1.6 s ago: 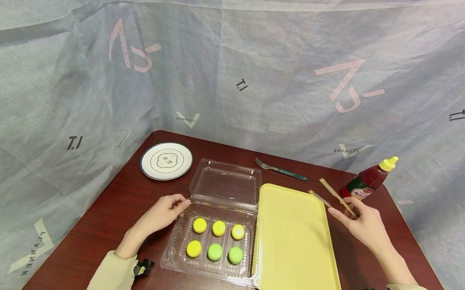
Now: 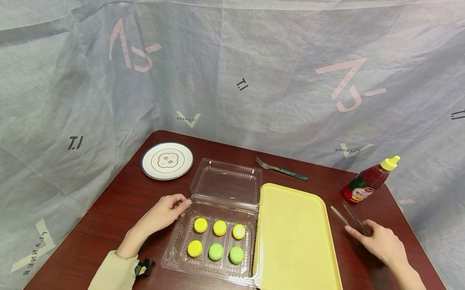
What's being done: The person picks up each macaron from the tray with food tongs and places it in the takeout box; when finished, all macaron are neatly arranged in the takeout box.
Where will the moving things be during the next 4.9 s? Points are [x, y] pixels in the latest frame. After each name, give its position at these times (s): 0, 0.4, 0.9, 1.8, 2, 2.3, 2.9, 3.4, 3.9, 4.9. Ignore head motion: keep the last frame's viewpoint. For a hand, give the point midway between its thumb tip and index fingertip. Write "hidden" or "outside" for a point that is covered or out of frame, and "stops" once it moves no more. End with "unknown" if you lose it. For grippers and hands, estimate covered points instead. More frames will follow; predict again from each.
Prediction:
left hand: [191, 207] [191, 207] [191, 207] [191, 207] [191, 206] [190, 205] [187, 193] [191, 177] [196, 177] [196, 173]
right hand: [357, 230] [356, 232] [355, 233] [358, 234] [359, 231] [356, 224] [325, 205] [286, 190] [266, 188] [266, 183]

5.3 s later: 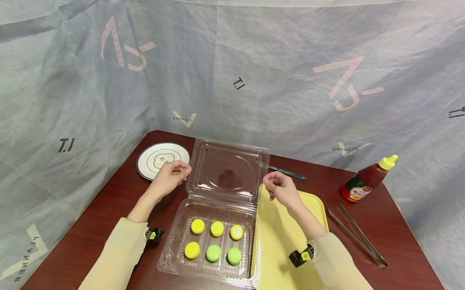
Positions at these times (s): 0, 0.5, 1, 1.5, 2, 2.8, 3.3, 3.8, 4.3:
clear plastic hinged takeout box: [218, 215] [218, 214] [219, 217] [217, 231] [216, 237] stops
left hand: [193, 171] [191, 171] [186, 177] [182, 198] [181, 215] [180, 219] [176, 230] [177, 235] [175, 238]
right hand: [266, 181] [269, 183] [271, 194] [271, 221] [266, 237] [265, 241] [264, 251] [261, 254] [263, 258]

